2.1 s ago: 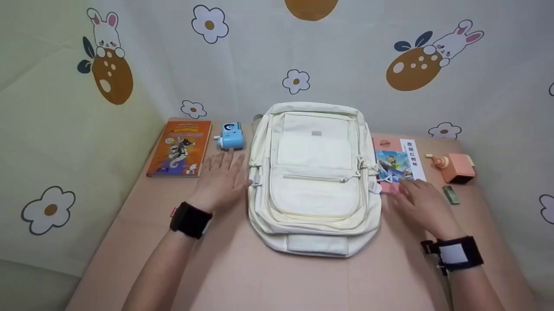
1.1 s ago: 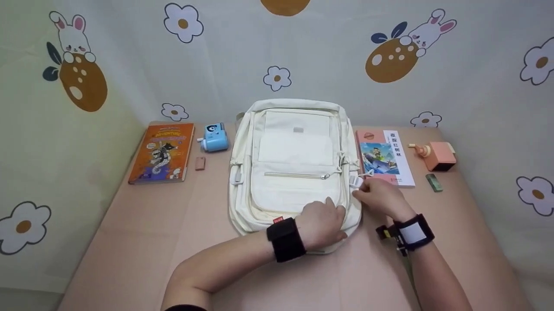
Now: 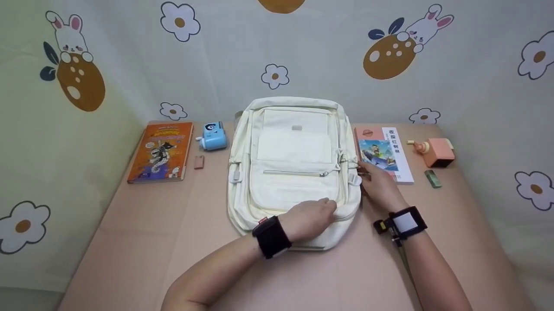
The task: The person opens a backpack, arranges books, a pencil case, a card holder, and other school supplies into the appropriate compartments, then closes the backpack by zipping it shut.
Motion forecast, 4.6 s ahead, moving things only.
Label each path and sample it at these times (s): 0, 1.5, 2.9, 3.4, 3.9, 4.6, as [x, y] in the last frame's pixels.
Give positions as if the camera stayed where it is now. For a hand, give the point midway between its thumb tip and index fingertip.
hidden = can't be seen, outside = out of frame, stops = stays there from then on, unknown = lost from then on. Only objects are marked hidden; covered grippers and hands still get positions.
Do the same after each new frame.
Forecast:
left hand: [330, 218] [329, 219] [331, 221] [305, 227] [291, 213] [290, 216]
right hand: [355, 171] [363, 199] [360, 228] [362, 231] [361, 235] [337, 233]

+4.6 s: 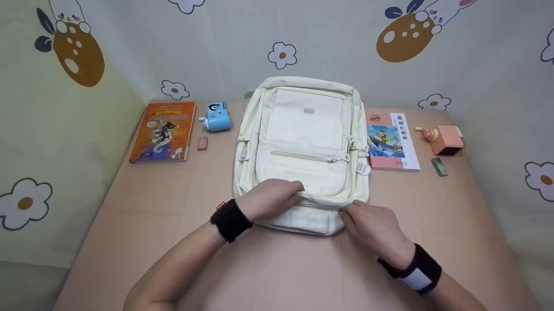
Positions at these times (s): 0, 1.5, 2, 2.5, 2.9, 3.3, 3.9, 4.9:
left hand: [295, 200] [273, 196] [272, 200] [260, 201] stops
right hand: [342, 219] [339, 218] [328, 215] [330, 217] [328, 217] [318, 216] [281, 211] [314, 201]

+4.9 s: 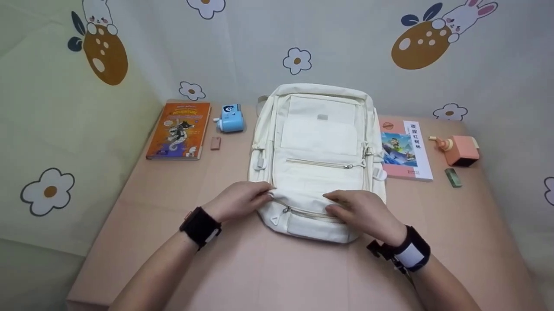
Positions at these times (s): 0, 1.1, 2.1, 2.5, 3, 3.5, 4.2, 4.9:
left hand: [269, 198] [281, 219] [274, 217] [257, 209] [244, 210] [248, 213] [242, 204] [235, 190]
right hand: [322, 205] [319, 202] [315, 204] [316, 205] [313, 207] [293, 210] [297, 210] [292, 212]

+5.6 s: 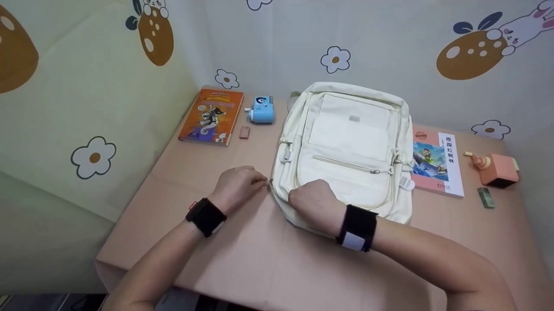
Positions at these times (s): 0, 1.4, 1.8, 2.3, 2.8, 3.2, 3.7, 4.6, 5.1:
left hand: [264, 185] [269, 152] [271, 148] [284, 188] [294, 187] [295, 171] [295, 153] [301, 159] [300, 152]
right hand: [300, 207] [303, 208] [305, 206] [306, 206] [320, 203] [373, 208] [393, 189] [409, 157] [406, 157]

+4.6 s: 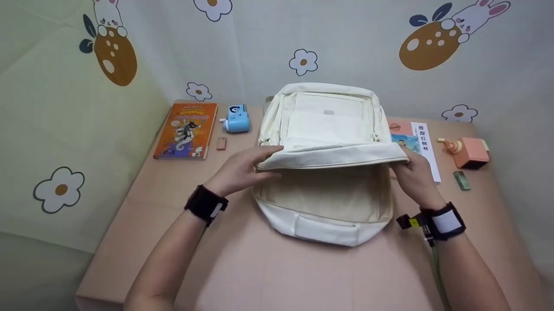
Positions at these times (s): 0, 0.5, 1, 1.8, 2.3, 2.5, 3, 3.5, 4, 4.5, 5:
pink and white illustrated book: [411, 151] [411, 151] [411, 151] [411, 151] [412, 151] [412, 152] [416, 160] [422, 171] stops
left hand: [277, 165] [276, 158] [276, 154] [275, 149] [274, 153] [275, 152] [274, 152] [274, 153] [272, 156] stops
right hand: [382, 151] [379, 151] [379, 146] [399, 156] [387, 160] [389, 162] [392, 171] [401, 186] [427, 190] stops

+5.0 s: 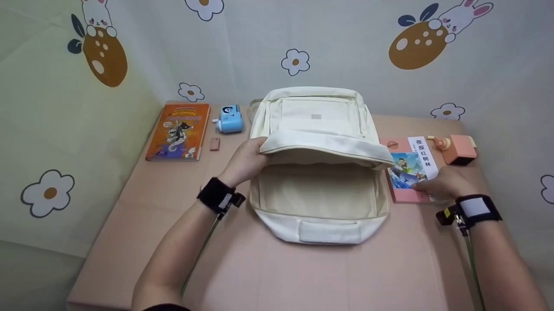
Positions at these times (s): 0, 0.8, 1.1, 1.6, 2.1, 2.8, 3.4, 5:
pink and white illustrated book: [412, 168] [412, 169] [413, 168] [412, 168] [413, 168] [409, 168] [417, 164] [387, 207]
right hand: [414, 185] [416, 185] [414, 184] [416, 183] [418, 183] [433, 177] [437, 170] [403, 198]

